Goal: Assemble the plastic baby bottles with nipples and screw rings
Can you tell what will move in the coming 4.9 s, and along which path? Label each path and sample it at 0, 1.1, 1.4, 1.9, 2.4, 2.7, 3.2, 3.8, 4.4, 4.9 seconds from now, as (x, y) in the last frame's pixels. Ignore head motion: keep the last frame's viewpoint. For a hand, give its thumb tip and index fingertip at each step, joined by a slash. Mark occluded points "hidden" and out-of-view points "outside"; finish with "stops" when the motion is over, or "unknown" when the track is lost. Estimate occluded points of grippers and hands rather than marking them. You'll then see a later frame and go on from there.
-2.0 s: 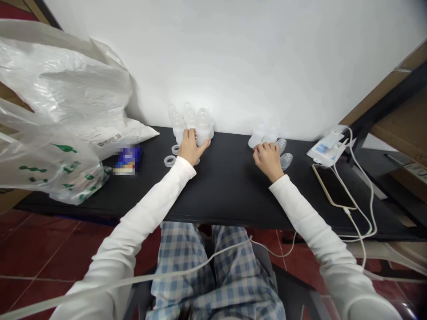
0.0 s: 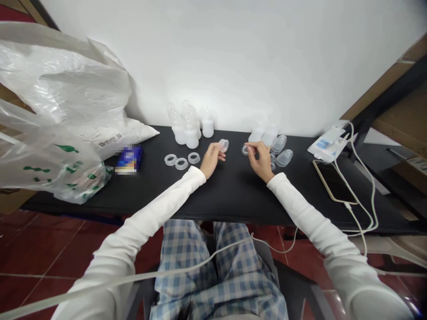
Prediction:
translucent screw ring: (223, 145) (239, 153) (239, 154) stops
clear silicone nipple: (246, 149) (240, 153) (240, 155) (237, 158) stops
left hand: (219, 141)/(221, 145) (239, 146)/(233, 150) (241, 150)/(234, 152) (240, 155)/(233, 154) (240, 157)/(233, 153) (237, 159)/(233, 154) stops
right hand: (249, 147)/(245, 145) (241, 151)/(243, 151) (239, 153)/(240, 150) (235, 154)/(237, 157) (237, 155)/(236, 155) stops

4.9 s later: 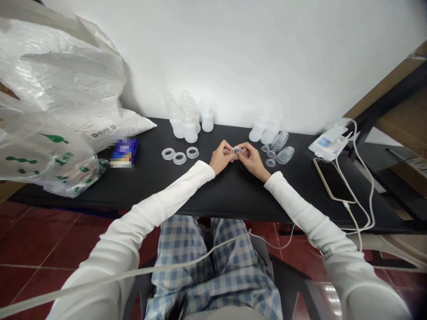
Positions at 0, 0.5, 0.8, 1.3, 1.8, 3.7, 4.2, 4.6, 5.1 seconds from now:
translucent screw ring: (236, 150) (237, 151) (237, 150) (238, 151) (239, 146) (245, 146) (243, 144) (244, 150) (243, 148)
clear silicone nipple: (236, 151) (237, 151) (237, 151) (238, 153) (240, 148) (251, 146) (250, 144) (250, 151) (249, 149)
frosted plastic bottle body: (256, 132) (256, 132) (256, 132) (256, 132) (256, 132) (230, 148) (227, 147) stops
left hand: (235, 155)/(230, 151) (237, 153)/(231, 149) (239, 154)/(231, 151) (238, 152)/(231, 152) (238, 147)/(235, 142) (227, 139)/(226, 140) (222, 131)/(222, 144) (228, 134)/(225, 136) (224, 133)/(224, 137)
right hand: (234, 150)/(236, 150) (233, 153)/(235, 149) (233, 151)/(236, 150) (236, 149)/(237, 152) (243, 143)/(241, 142) (251, 147)/(250, 150) (248, 148)/(244, 142) (249, 144)/(249, 156) (244, 150)/(244, 145)

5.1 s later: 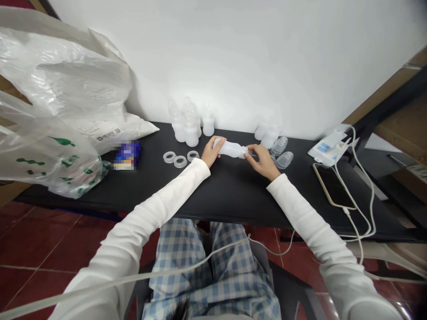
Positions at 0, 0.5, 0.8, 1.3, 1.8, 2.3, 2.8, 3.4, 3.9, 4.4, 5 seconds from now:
translucent screw ring: (243, 152) (250, 153) (248, 149) (250, 151) (241, 142) (241, 144) (251, 156) (252, 155) (217, 127) (208, 123) (208, 123)
clear silicone nipple: (249, 154) (256, 154) (254, 149) (256, 152) (248, 142) (249, 143) (257, 153) (232, 133) (218, 121) (208, 115) (208, 115)
frosted plastic bottle body: (228, 148) (236, 150) (234, 149) (237, 149) (228, 143) (228, 145) (236, 160) (239, 157) (216, 136) (208, 134) (208, 134)
clear dome cap: (280, 145) (280, 145) (280, 145) (280, 145) (280, 144) (269, 140) (257, 153) (258, 154) (218, 121) (208, 114) (208, 114)
translucent screw ring: (193, 156) (193, 156) (193, 156) (193, 156) (193, 156) (193, 156) (193, 156) (193, 156) (193, 156) (193, 156) (208, 152)
left hand: (224, 137)/(225, 141) (229, 153)/(239, 144) (228, 153)/(237, 141) (227, 151)/(238, 141) (222, 149)/(227, 136) (223, 151)/(227, 138) (242, 165)/(238, 160) (239, 163)/(241, 149) (222, 140)/(212, 132) unknown
right hand: (243, 154)/(244, 150) (253, 144)/(253, 159) (244, 154)/(247, 145) (248, 149)/(250, 153) (280, 140)/(281, 138) (274, 135)/(271, 129) (260, 143)/(257, 149) (257, 142)/(255, 151) (259, 146)/(262, 152) (265, 158)/(268, 162) (266, 164)/(263, 159)

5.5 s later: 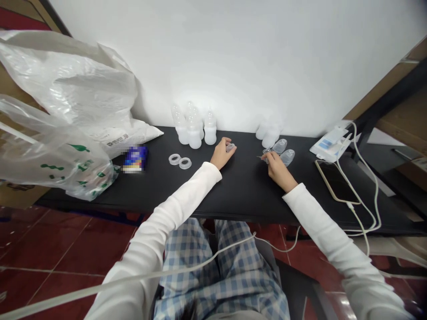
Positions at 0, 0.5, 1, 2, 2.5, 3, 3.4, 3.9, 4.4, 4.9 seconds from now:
translucent screw ring: (230, 148) (231, 142) (240, 146) (237, 151) stops
clear silicone nipple: (264, 157) (238, 148) (240, 148) (237, 153) (237, 155) (236, 151) stops
left hand: (234, 148)/(231, 143) (228, 135)/(225, 141) (240, 143)/(234, 146) (238, 152)/(236, 150) (237, 151)/(235, 151) (235, 154)/(234, 148) (235, 155)/(232, 150) (237, 151)/(234, 149) (239, 151)/(234, 152) (235, 154)/(233, 149)
right hand: (268, 164)/(259, 160) (239, 147)/(239, 146) (240, 146)/(244, 141) (236, 149)/(239, 150) stops

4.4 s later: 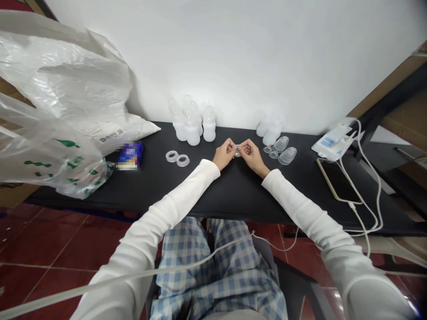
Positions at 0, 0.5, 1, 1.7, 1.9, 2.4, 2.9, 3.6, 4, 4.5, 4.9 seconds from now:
translucent screw ring: (238, 148) (236, 148) (237, 147) (261, 136) (294, 138) (283, 132) (244, 143) (243, 147) (243, 147) (246, 150) (246, 151)
clear silicone nipple: (238, 151) (236, 149) (237, 149) (263, 137) (295, 138) (285, 133) (251, 142) (250, 147) (249, 147) (252, 151) (253, 149)
frosted plastic bottle body: (270, 136) (270, 136) (270, 136) (270, 136) (275, 131) (260, 129) (232, 144) (231, 146) (231, 147) (233, 150) (236, 150)
left hand: (239, 148)/(234, 149) (235, 151)/(233, 147) (237, 150)/(233, 146) (247, 145)/(246, 138) (273, 141)/(263, 130) (259, 139)/(253, 129) (234, 151)/(232, 138) (235, 153)/(232, 142) (235, 156)/(231, 140) (237, 159)/(235, 142) (238, 156)/(239, 145)
right hand: (237, 146)/(241, 149) (236, 147)/(239, 147) (236, 146)/(241, 146) (259, 133)/(264, 137) (288, 125)/(290, 131) (282, 126)/(283, 125) (247, 145)/(247, 140) (247, 148)/(244, 142) (245, 148)/(243, 145) (241, 155)/(243, 149) (247, 147)/(251, 158)

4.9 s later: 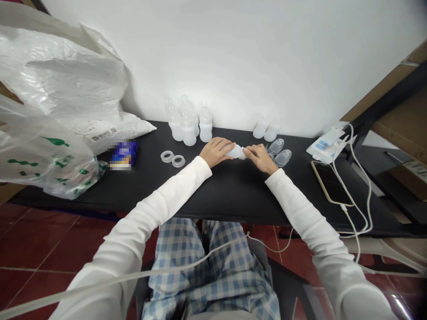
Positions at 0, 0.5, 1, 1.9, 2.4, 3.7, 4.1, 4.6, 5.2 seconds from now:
translucent screw ring: (242, 153) (243, 147) (238, 143) (247, 151) (236, 140) (205, 128) stops
clear silicone nipple: (249, 151) (251, 149) (246, 143) (252, 149) (242, 138) (205, 119) stops
frosted plastic bottle body: (231, 151) (231, 146) (226, 144) (232, 155) (224, 143) (205, 140) stops
clear dome cap: (277, 146) (282, 140) (287, 135) (252, 149) (243, 138) (205, 118) stops
translucent screw ring: (178, 161) (178, 161) (178, 161) (178, 161) (178, 161) (222, 158) (230, 148) (235, 149) (240, 150)
clear silicone nipple: hidden hidden (263, 150) hidden hidden (258, 146) (248, 145) (242, 150) (241, 150)
left hand: (234, 158)/(235, 146) (232, 150)/(233, 142) (232, 151)/(228, 137) (242, 156)/(236, 152) (229, 149)/(223, 138) (220, 161)/(221, 151) (235, 148)/(231, 143) (235, 137)/(231, 143) (242, 147)/(231, 145)
right hand: (242, 149)/(247, 159) (258, 135)/(256, 143) (283, 129)/(283, 128) (258, 139)/(252, 146) (251, 141)/(251, 144) (263, 147)/(254, 146) (252, 142)/(247, 139) (244, 146)/(241, 146) (240, 149)/(240, 144)

